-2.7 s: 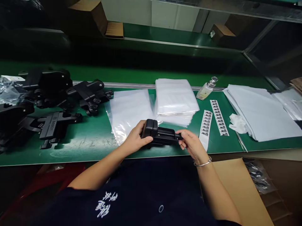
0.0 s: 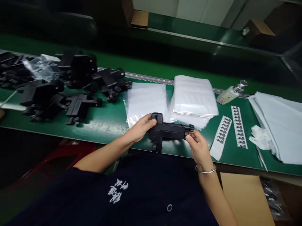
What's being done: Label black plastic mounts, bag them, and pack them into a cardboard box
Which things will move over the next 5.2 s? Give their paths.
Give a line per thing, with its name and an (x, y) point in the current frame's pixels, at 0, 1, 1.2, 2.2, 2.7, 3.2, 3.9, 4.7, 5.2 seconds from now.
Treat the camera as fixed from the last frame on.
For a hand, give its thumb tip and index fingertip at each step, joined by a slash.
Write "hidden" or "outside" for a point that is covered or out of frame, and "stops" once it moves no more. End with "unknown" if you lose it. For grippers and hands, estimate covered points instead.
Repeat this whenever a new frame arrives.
black plastic mount: (168, 131) (163, 125) (163, 125) (159, 115) (178, 130) (181, 133) (173, 133) (154, 124) (158, 125)
white label strip, partly used: (221, 137) (221, 137) (221, 137) (221, 137) (221, 137) (221, 137) (221, 137) (219, 137) (217, 144)
left hand: (158, 120)/(159, 119) (151, 114)/(154, 112) (152, 114)/(155, 113) (144, 105)/(152, 109) (172, 132)/(174, 112) (169, 145)/(176, 118) (158, 122)/(164, 128) (155, 116)/(152, 109) (208, 147)/(210, 134)
right hand: (185, 134)/(183, 133) (181, 125)/(178, 132) (180, 127)/(177, 125) (165, 149)/(162, 136) (192, 128)/(182, 126) (196, 136)/(189, 129) (189, 136)/(186, 135) (219, 142)/(225, 147) (215, 149)/(211, 148)

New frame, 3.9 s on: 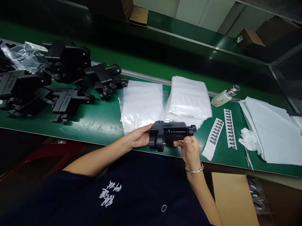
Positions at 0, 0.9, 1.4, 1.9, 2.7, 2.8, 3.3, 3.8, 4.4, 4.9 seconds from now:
black plastic mount: (169, 134) (151, 124) (154, 125) (154, 125) (160, 131) stops
white label strip, partly used: (213, 139) (213, 139) (211, 145) (203, 142) (215, 143) stops
small barcode label: hidden hidden hidden (208, 147) (178, 132) (165, 132) (161, 133) stops
left hand: (154, 121)/(161, 128) (151, 116)/(149, 108) (202, 148)/(204, 136) (209, 149)/(208, 145) (152, 124)/(158, 120) (154, 126)/(159, 121) (153, 127)/(160, 120) (153, 128)/(160, 120) (152, 140)/(157, 137) (152, 140)/(156, 137)
right hand: (185, 137)/(182, 136) (213, 144)/(218, 148) (209, 151)/(205, 149) (211, 152)/(209, 151) (185, 130)/(183, 132) (171, 128)/(170, 133) (165, 129)/(165, 134) stops

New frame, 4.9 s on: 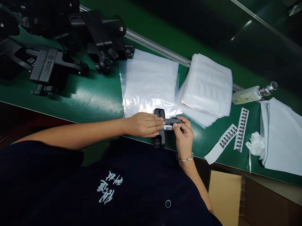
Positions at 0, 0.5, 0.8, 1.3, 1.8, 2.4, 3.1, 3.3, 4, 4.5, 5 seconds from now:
black plastic mount: (167, 124) (166, 124) (166, 124) (166, 124) (169, 125) (169, 125) (194, 140) (196, 143) hidden hidden (207, 161)
clear plastic bag: (150, 89) (150, 89) (150, 89) (150, 89) (150, 89) (150, 89) (149, 90) (148, 90) (153, 100) (152, 97) (151, 93)
left hand: (158, 134)/(163, 132) (157, 134)/(162, 130) (158, 134)/(162, 130) (158, 134)/(164, 129) (159, 131)/(165, 130) (161, 135)/(167, 131) (154, 117)/(158, 114) (152, 116)/(153, 116) (165, 150)/(176, 140) (169, 142)/(179, 133) (161, 119)/(160, 118)
right hand: (175, 124)/(174, 131) (175, 124)/(173, 130) (174, 124)/(173, 130) (174, 124)/(172, 130) (179, 130)/(178, 120) (177, 130)/(177, 119) (204, 145)/(200, 134) (207, 147)/(203, 137) unknown

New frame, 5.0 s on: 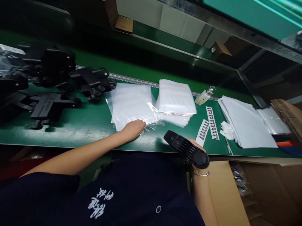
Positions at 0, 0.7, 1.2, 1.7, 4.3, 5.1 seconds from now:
black plastic mount: (186, 149) (153, 131) (140, 128) (146, 145) hidden hidden
black plastic mount: (8, 87) (8, 87) (8, 87) (8, 87) (8, 87) outside
clear plastic bag: (134, 110) (145, 134) (146, 133) (147, 142) hidden hidden
left hand: (145, 129)/(145, 128) (153, 131)/(160, 126) (180, 157)/(190, 159) (141, 148)/(149, 139) (159, 127)/(162, 122) (1, 91)/(16, 98)
right hand: (188, 147)/(183, 142) (155, 141)/(153, 134) (149, 136)/(146, 126) (159, 148)/(161, 124) unknown

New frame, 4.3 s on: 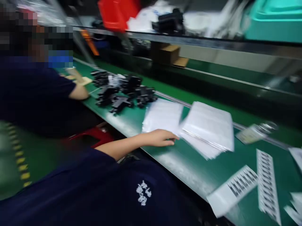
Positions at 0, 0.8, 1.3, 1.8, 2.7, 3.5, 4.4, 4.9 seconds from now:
black plastic mount: (108, 94) (100, 90) (163, 141) (174, 148) (171, 150) (172, 144) (173, 144) (174, 142)
left hand: (172, 142)/(178, 138) (107, 92)/(109, 96) (157, 139)/(168, 137) (167, 146)/(172, 136) (164, 145)/(173, 135) (165, 133)/(170, 129) (166, 128)/(171, 129) (166, 130)/(170, 129)

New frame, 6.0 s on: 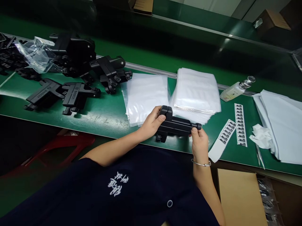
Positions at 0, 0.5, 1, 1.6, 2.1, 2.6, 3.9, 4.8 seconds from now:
black plastic mount: (174, 126) (171, 125) (171, 125) (171, 126) (171, 125) (168, 113) (178, 129) (163, 116)
left hand: (166, 115)/(167, 109) (163, 111)/(165, 109) (162, 109)/(164, 110) (162, 114)/(163, 110) (162, 114)/(164, 110) (152, 98)/(162, 105) (162, 116)/(168, 126) (161, 107)/(159, 101)
right hand: (192, 128)/(188, 130) (189, 129)/(187, 126) (187, 130)/(186, 123) (188, 131)/(187, 127) (189, 129)/(187, 128) (177, 142)/(179, 129) (195, 133)/(192, 130) (225, 137)/(226, 140)

